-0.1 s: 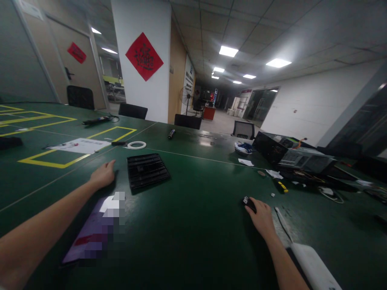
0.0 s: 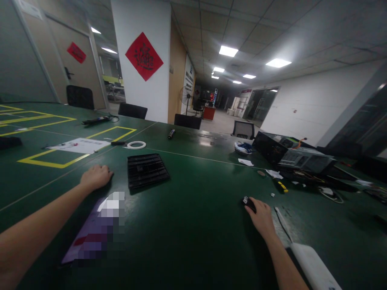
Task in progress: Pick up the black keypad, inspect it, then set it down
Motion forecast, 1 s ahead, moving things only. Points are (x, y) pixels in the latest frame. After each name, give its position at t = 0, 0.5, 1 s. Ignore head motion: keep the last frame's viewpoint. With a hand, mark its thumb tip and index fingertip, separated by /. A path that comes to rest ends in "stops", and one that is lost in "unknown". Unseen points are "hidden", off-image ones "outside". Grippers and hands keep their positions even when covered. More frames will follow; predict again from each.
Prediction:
left hand: (113, 171)/(107, 172) (120, 159)/(126, 161) (148, 168)/(144, 169)

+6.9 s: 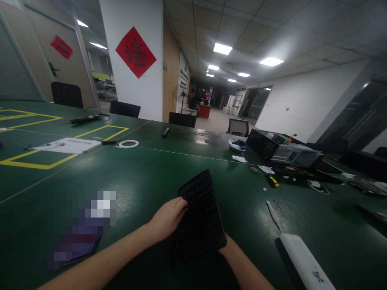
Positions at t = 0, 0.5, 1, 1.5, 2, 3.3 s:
black keypad: (200, 216) (199, 216) (199, 211) (142, 169) (141, 170) (174, 175)
black computer mouse: hidden hidden hidden (239, 198) (239, 198) (222, 197)
left hand: (184, 209)/(187, 213) (184, 205)/(185, 206) (185, 209)/(185, 201) (142, 169)/(131, 173) (99, 172)/(103, 162) (163, 177)/(158, 177)

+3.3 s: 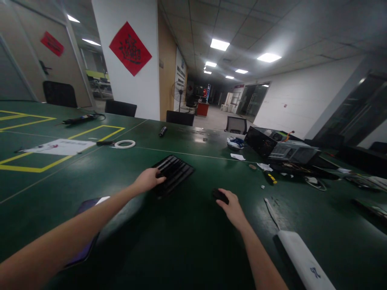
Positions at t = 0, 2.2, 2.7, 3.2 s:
black keypad: (171, 175) (207, 211) stops
left hand: (159, 178)/(155, 178) (188, 202)/(190, 199) (192, 200)/(192, 202) (191, 205)/(191, 209)

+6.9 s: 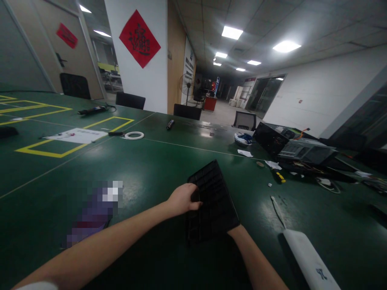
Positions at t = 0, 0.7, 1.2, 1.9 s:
black keypad: (212, 203) (176, 179) (155, 165) (155, 165)
right hand: (214, 202)/(210, 192) (241, 194)/(244, 188) stops

